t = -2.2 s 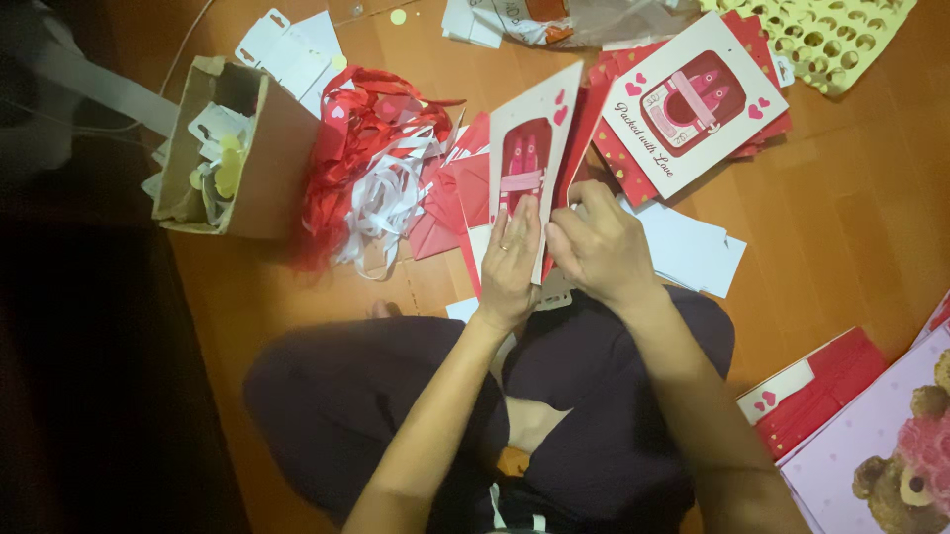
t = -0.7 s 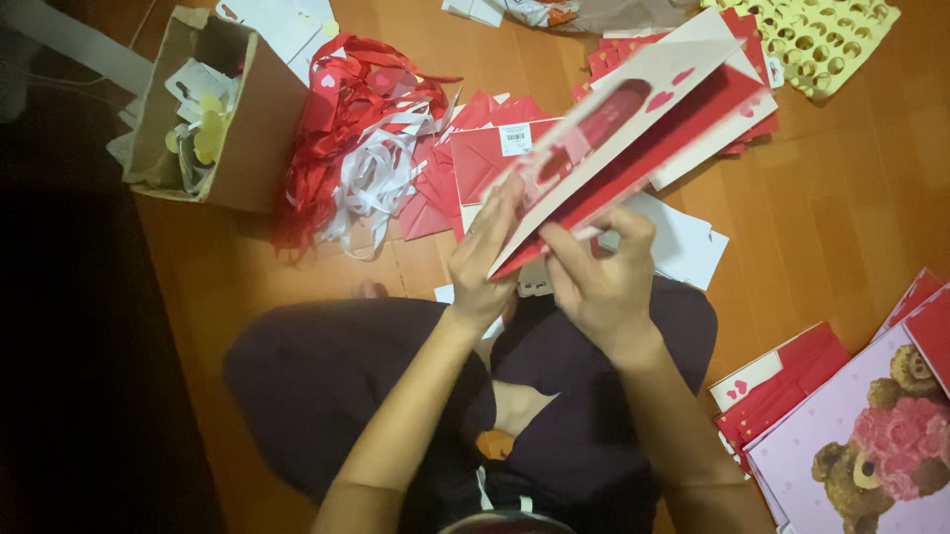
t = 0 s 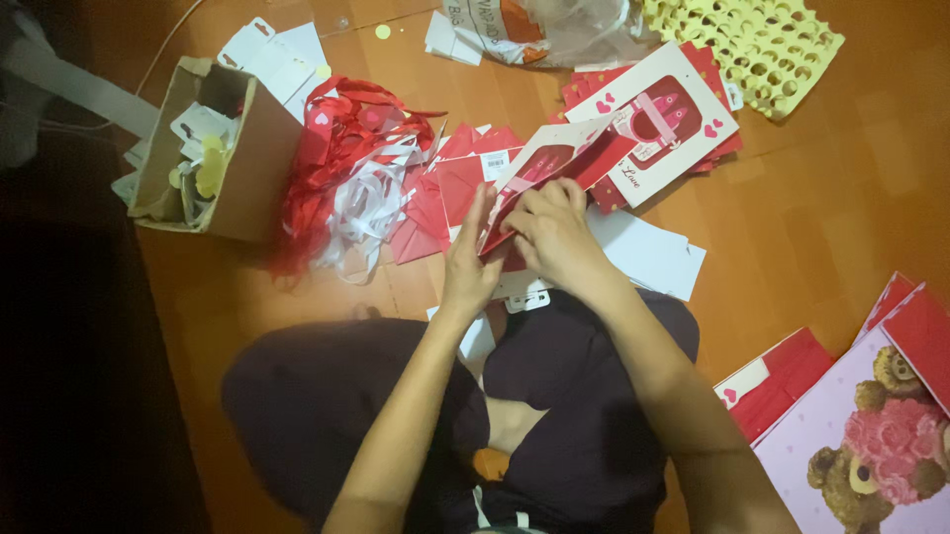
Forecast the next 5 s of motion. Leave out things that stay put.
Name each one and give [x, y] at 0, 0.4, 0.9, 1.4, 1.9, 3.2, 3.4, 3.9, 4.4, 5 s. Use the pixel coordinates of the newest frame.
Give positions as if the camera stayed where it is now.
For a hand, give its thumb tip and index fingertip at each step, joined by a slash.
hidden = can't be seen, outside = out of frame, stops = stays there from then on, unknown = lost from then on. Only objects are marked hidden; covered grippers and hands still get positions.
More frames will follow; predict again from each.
cream 'Packed with Love' gift bag: [549, 166] [524, 156] [654, 116] [656, 139] stops
cream 'Packed with Love' gift bag: [475, 200] [475, 200] [475, 200] [475, 200] [475, 200] [484, 229] [480, 225] [495, 219] [485, 232] [490, 199]
left hand: [507, 243]/[479, 184] [490, 237]/[489, 204] [544, 272]/[560, 241] [512, 311]/[528, 255] [507, 284]/[526, 254] [490, 283]/[488, 284] [496, 266]/[491, 264] [522, 279]/[527, 260] [540, 315]/[553, 289] [476, 250]/[481, 243]
right hand: [519, 241]/[510, 229] [510, 238]/[531, 197] [663, 191]/[686, 169] [665, 184]/[694, 178] [639, 186]/[676, 148] [535, 224]/[557, 210] [536, 224]/[556, 187] [494, 253]/[494, 239] [470, 213]/[473, 199] [583, 260]/[571, 258]

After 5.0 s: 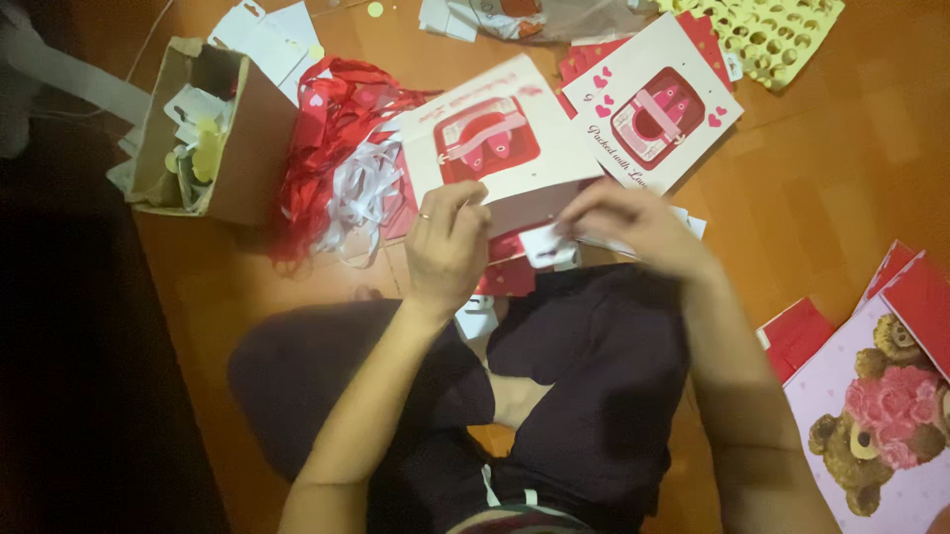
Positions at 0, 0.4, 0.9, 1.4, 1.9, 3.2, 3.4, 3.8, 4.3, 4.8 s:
cream 'Packed with Love' gift bag: [493, 148] [479, 145] [474, 151] [478, 155] [495, 199] [484, 214] [478, 210] [493, 236] [508, 226] [524, 213]
white cardboard insert: hidden hidden hidden [649, 238] [648, 237] [506, 183] [519, 174] [506, 214] [513, 225] [523, 224]
left hand: [478, 217]/[483, 209] [483, 217]/[494, 197] [473, 217]/[486, 197] [478, 223]/[492, 202] [441, 218]/[458, 193] [458, 226]/[439, 197] [448, 232]/[424, 180] [436, 273]/[446, 178] [428, 274]/[434, 177] [437, 271]/[452, 182]
right hand: [585, 226]/[573, 225] [628, 253]/[655, 195] [640, 265]/[668, 211] [670, 273]/[693, 199] [677, 262]/[685, 219] [507, 242]/[530, 143] [539, 246]/[543, 159] [549, 287]/[517, 243] [549, 225]/[552, 210] [522, 197]/[522, 177]

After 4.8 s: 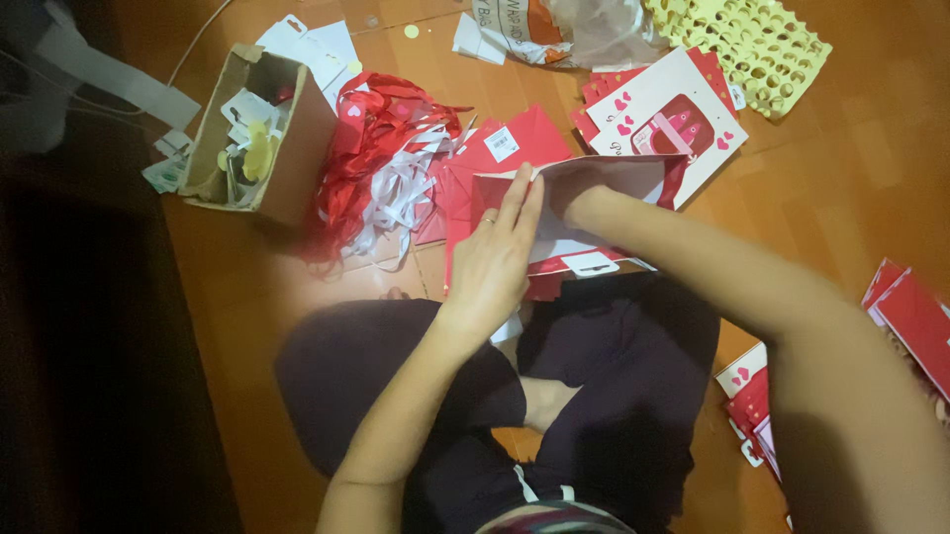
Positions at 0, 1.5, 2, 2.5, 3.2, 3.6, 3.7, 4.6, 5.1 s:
cream 'Packed with Love' gift bag: [572, 215] [579, 213] [584, 178] [582, 185] [575, 180] [545, 159] [544, 160] [544, 158] [563, 144]
white cardboard insert: [557, 230] hidden [563, 191] hidden hidden hidden hidden hidden hidden
left hand: [505, 261]/[533, 175] [504, 243]/[519, 159] [518, 194]/[474, 123] [544, 208]/[502, 138] [544, 213]/[518, 158] [525, 189]/[494, 172] [522, 188]/[493, 168] [524, 184]/[512, 169] [540, 190]/[527, 161]
right hand: [558, 204]/[556, 187] [504, 229]/[507, 218] [705, 205]/[724, 164] [661, 174]/[633, 149] [647, 153]/[608, 144] [600, 163]/[600, 141] [569, 183]/[587, 160] [577, 177]/[596, 149] [599, 164]/[585, 158]

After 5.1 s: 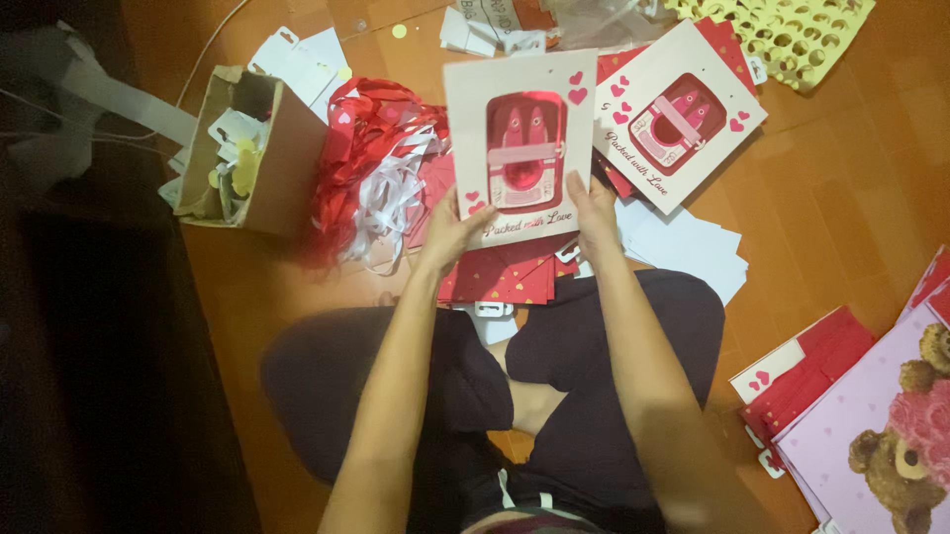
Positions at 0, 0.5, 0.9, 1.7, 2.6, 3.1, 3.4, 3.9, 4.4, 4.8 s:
cream 'Packed with Love' gift bag: [522, 148] [534, 145] [555, 127] [535, 150] [568, 123] [675, 111] [668, 115] stops
red Valentine's gift bag with gold hearts: [492, 149] [492, 149] [492, 149] [492, 149] [492, 149] [492, 149] [515, 190] [505, 165] [577, 226] [525, 194]
left hand: [502, 198]/[491, 167] [511, 213]/[503, 163] [501, 196]/[516, 187] [505, 218]/[505, 185] [494, 197]/[486, 184] [544, 275]/[539, 210] [539, 251]/[537, 222] [515, 216]/[512, 211] [599, 326]/[611, 314] [536, 254]/[540, 238]
right hand: [568, 166]/[558, 159] [571, 164]/[542, 162] [599, 156]/[578, 143] [592, 158]/[573, 165] [620, 154]/[611, 156] [700, 158]/[710, 153] [677, 161]/[706, 151] [518, 222]/[522, 224] [527, 231]/[534, 226] [528, 228]/[528, 218]

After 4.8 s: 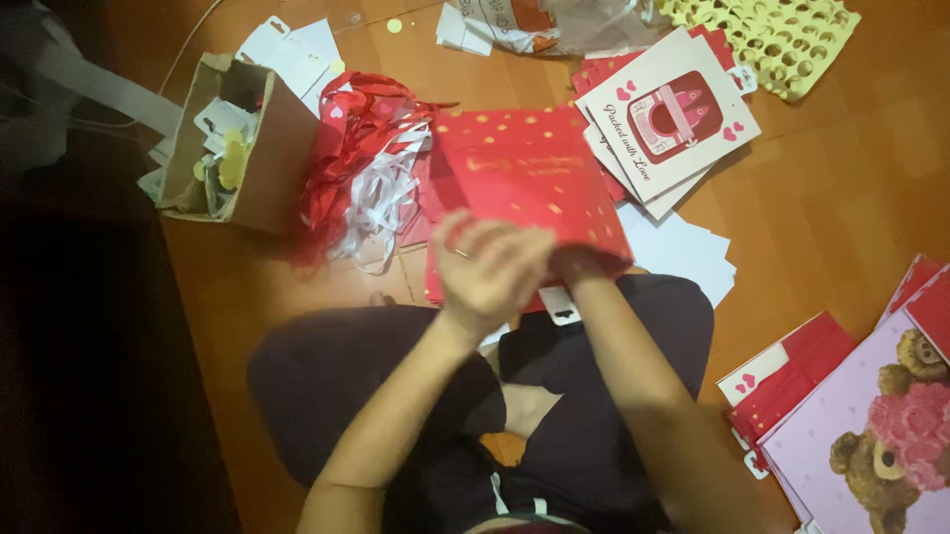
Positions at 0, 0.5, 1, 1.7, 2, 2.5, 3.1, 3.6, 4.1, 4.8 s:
red Valentine's gift bag with gold hearts: [527, 193] [521, 216] [516, 210] [510, 200] [495, 183] [495, 183] [495, 183] [495, 183] [491, 200] [520, 227]
bunch of white cardboard inserts: hidden [648, 240] [648, 240] [708, 236] [633, 233] [575, 265] [642, 197] [604, 196] stops
white cardboard insert: hidden hidden hidden hidden hidden hidden [668, 166] [769, 89] [497, 198] [504, 248]
left hand: [540, 253]/[546, 237] [479, 202]/[481, 181] [459, 208]/[475, 203] [457, 219]/[463, 193] [575, 290]/[553, 238] [564, 269]/[564, 248] [635, 258]/[636, 214] [452, 191]/[442, 156] [433, 244]/[403, 167] [440, 278]/[434, 191]
right hand: [525, 228]/[525, 218] [683, 197]/[685, 186] [655, 269]/[699, 223] [747, 243]/[757, 242] [667, 233]/[676, 214] [610, 248]/[604, 233] [682, 163]/[690, 167] [740, 133]/[769, 119] [561, 212]/[558, 202] [477, 198]/[478, 197]

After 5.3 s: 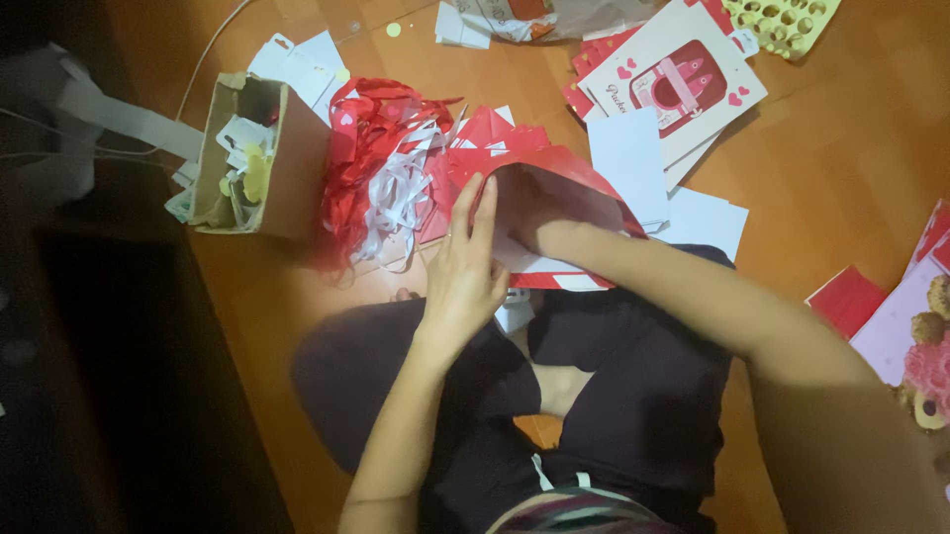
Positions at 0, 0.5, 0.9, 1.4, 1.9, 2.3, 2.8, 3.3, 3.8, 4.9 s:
red Valentine's gift bag with gold hearts: [546, 220] [540, 218] [529, 214] [509, 199] [522, 181] [512, 162] [501, 157] [492, 138] [480, 141] [685, 57]
left hand: [491, 268]/[488, 179] [484, 263]/[484, 177] [476, 233]/[456, 173] [447, 184]/[432, 158] [478, 205]/[435, 150] [480, 171]/[445, 161] [468, 185]/[443, 183] [452, 159]/[441, 159] [440, 166]/[427, 166] [537, 260]/[528, 202]
right hand: [514, 227]/[497, 188] [488, 221]/[493, 208] [484, 238]/[487, 227] [625, 280]/[651, 122] [556, 181]/[559, 124] [535, 172]/[546, 140] [533, 174]/[548, 158] [545, 156]/[553, 129] [542, 165]/[537, 157] [699, 121]/[702, 119]

